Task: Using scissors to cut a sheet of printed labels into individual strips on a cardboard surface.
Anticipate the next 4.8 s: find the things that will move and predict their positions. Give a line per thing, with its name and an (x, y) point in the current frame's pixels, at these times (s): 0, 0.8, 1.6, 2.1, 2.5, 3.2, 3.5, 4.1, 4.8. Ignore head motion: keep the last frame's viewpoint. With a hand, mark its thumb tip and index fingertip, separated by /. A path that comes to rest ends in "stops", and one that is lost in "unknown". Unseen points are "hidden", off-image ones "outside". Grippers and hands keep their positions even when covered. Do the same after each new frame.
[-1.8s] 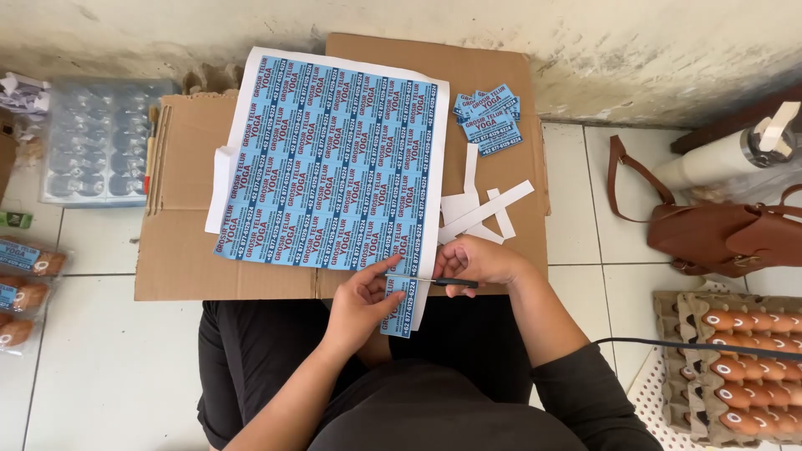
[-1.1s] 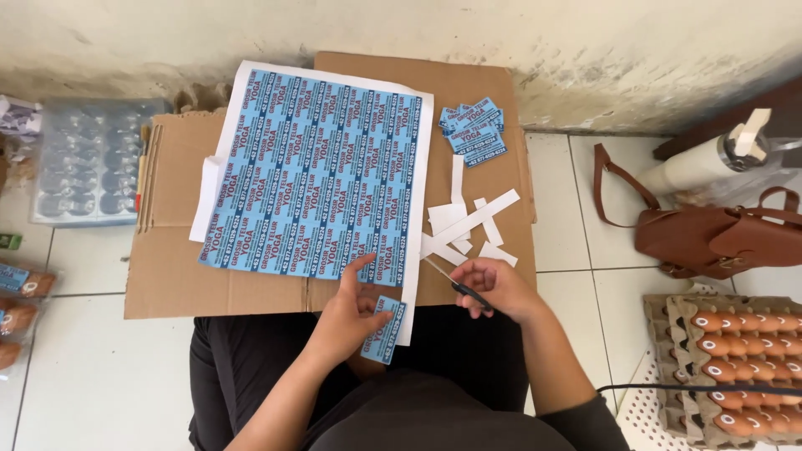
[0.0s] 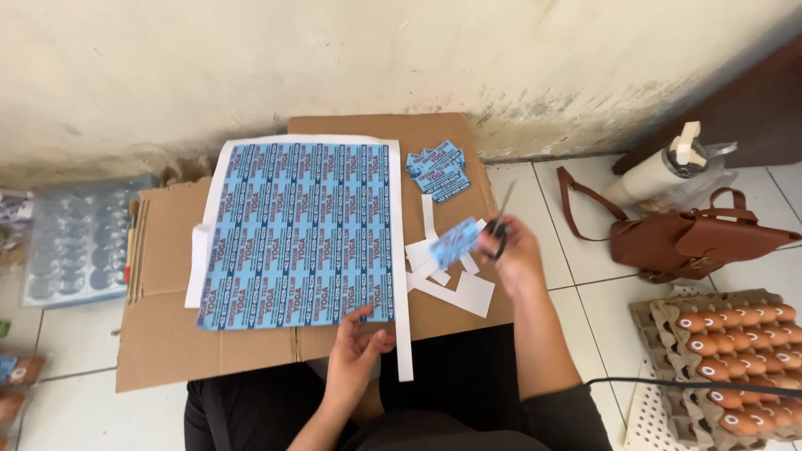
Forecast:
black-handled scissors: (499, 225) (428, 271) (421, 277) (451, 286) (433, 338) (435, 339) (432, 335) (430, 330) (421, 318)
sheet of blue printed labels: (305, 236) (297, 239) (310, 266) (313, 238) (316, 248) (321, 257) (325, 268) (324, 272) (321, 255)
left hand: (382, 334)/(372, 311) (363, 324)/(361, 311) (377, 326)/(376, 324) (373, 286)/(362, 287) (375, 287)/(366, 288) (382, 291)/(370, 293) (390, 302)/(377, 303) (389, 294)/(375, 296) (381, 285)/(368, 288)
right hand: (478, 236)/(490, 219) (412, 269)/(416, 252) (390, 293)/(399, 266) (432, 298)/(447, 274) (419, 345)/(424, 336) (421, 345)/(425, 337) (415, 337)/(421, 327) (413, 336)/(427, 318) (403, 320)/(412, 306)

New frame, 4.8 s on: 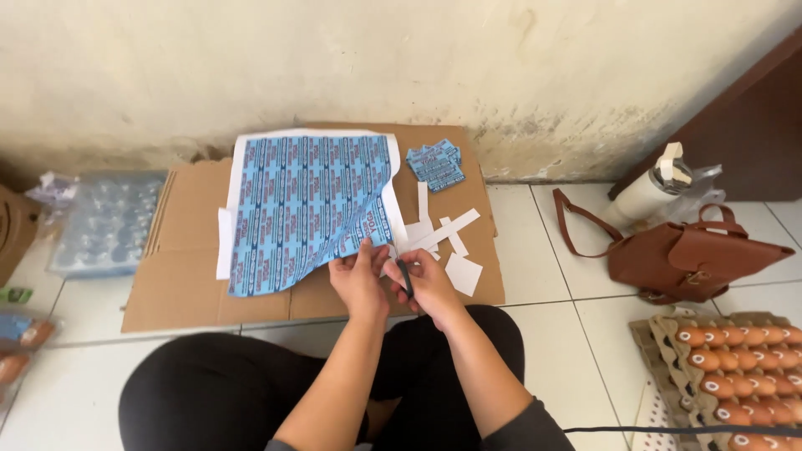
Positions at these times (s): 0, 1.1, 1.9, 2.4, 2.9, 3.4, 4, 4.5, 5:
black-handled scissors: (402, 271) (369, 305) (381, 300) (379, 317) (374, 316) (377, 312) (376, 321) (369, 323) (360, 320)
sheet of blue printed labels: (316, 210) (279, 216) (296, 227) (287, 226) (283, 235) (283, 228) (279, 225) (273, 226) (266, 230)
left hand: (368, 243)/(356, 248) (307, 256)/(313, 257) (322, 270)/(308, 250) (331, 285)/(315, 258) (331, 282)/(317, 263) (332, 279)/(329, 267) (326, 278)/(318, 256) (340, 287)/(330, 267) (333, 288)/(324, 269)
right hand: (383, 264)/(396, 264) (354, 300)/(362, 301) (367, 303)/(375, 299) (365, 314)/(373, 316) (360, 313)/(367, 316) (364, 313)/(371, 309) (361, 323)/(371, 311) (352, 331)/(365, 316) (348, 327)/(354, 314)

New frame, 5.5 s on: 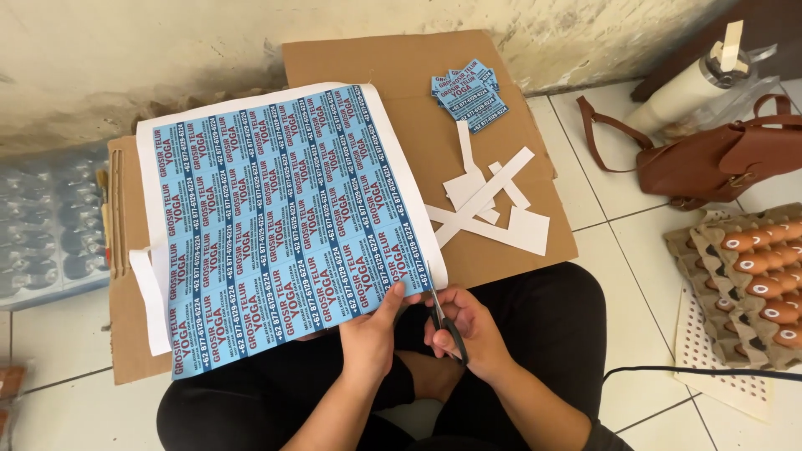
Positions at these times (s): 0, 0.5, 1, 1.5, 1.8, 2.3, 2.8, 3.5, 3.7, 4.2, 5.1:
sheet of blue printed labels: (283, 223) (285, 227) (287, 225) (287, 227) (287, 227) (286, 228) (289, 230) (290, 229) (293, 234) (294, 233) (301, 232)
left hand: (399, 286)/(374, 262) (401, 288)/(382, 267) (402, 286)/(383, 265) (402, 288)/(383, 267) (402, 288)/(378, 265) (400, 290)/(385, 269) (404, 292)/(398, 283) (404, 293)/(399, 282) (408, 296)/(398, 284) (408, 296)/(394, 281) (382, 293)/(345, 262)
right hand: (438, 338)/(430, 308) (436, 338)/(431, 312) (434, 339)/(432, 311) (432, 336)/(434, 313) (431, 335)/(434, 314) (428, 339)/(454, 311) (432, 336)/(458, 305) (431, 332)/(457, 305) (436, 329)/(459, 303) stops

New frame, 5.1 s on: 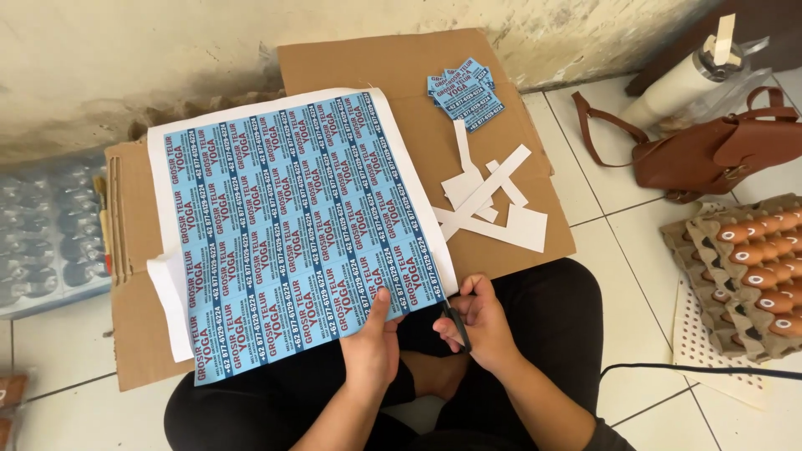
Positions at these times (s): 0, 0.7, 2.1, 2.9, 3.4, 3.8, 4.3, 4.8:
left hand: (383, 292)/(345, 263) (389, 294)/(353, 264) (390, 294)/(358, 269) (391, 294)/(361, 267) (391, 292)/(355, 266) stops
right hand: (437, 323)/(466, 301) (444, 322)/(452, 276) (442, 315)/(453, 274) (439, 312)/(450, 270) (435, 308)/(453, 273) stops

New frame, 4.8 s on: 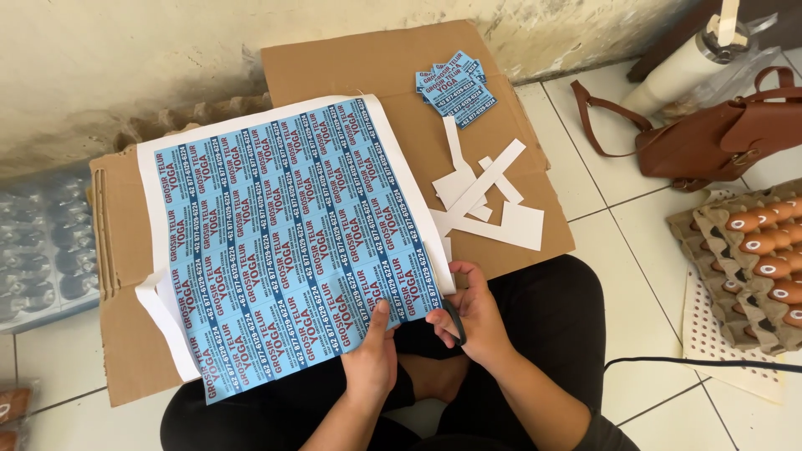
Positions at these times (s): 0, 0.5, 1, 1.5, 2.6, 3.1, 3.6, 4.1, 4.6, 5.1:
black-handled scissors: (449, 311) (448, 310) (446, 304) (461, 291) (472, 278) (467, 285) (434, 273) (485, 227) (475, 188) (451, 214)
sheet of blue printed labels: (296, 246) (296, 246) (287, 247) (267, 240) (283, 235) (297, 226) (283, 203) (250, 216) (256, 230) (238, 251)
left hand: (382, 302)/(342, 274) (381, 302)/(343, 274) (374, 299)/(333, 269) (361, 300)/(322, 260) (359, 303)/(340, 280) (343, 309)/(322, 271) (302, 284)/(277, 258) (240, 299)/(128, 307) (191, 317)/(124, 286) (182, 341)/(125, 256)
right hand: (426, 313)/(445, 276) (426, 312)/(445, 276) (432, 316)/(442, 278) (445, 299)/(448, 272) (424, 292)/(445, 247) (430, 295)/(454, 256) (401, 299)/(417, 257) (453, 235)/(477, 205) (461, 205)/(478, 170) (429, 226)/(431, 205)

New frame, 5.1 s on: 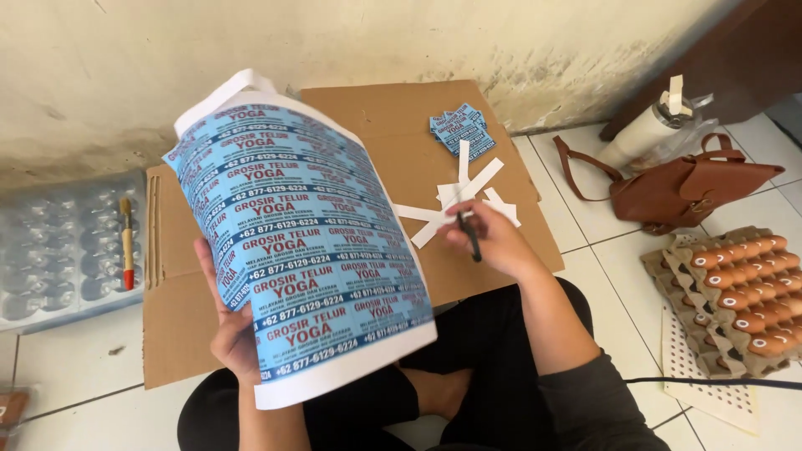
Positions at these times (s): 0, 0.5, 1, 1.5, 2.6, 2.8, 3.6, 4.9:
black-handled scissors: (466, 225) (442, 269) (436, 308) (540, 237) (366, 376) (371, 371) (402, 359) (397, 355)
sheet of blue printed labels: (298, 238) (294, 259) (292, 253) (347, 194) (349, 222) (349, 222) (342, 226) (341, 229)
left hand: (253, 305)/(203, 236) (250, 319)/(194, 244) (258, 331)/(188, 254) (275, 301)/(188, 234) (311, 271)/(232, 225) (313, 274)/(235, 225) (309, 272)/(225, 231) (308, 277)/(227, 231)
right hand: (448, 234)/(448, 218) (422, 278)/(427, 265) (411, 321)/(415, 301) (493, 238)/(532, 208) (365, 369)/(356, 352) (370, 365)/(361, 347) (375, 383)/(382, 338) (385, 384)/(375, 338)

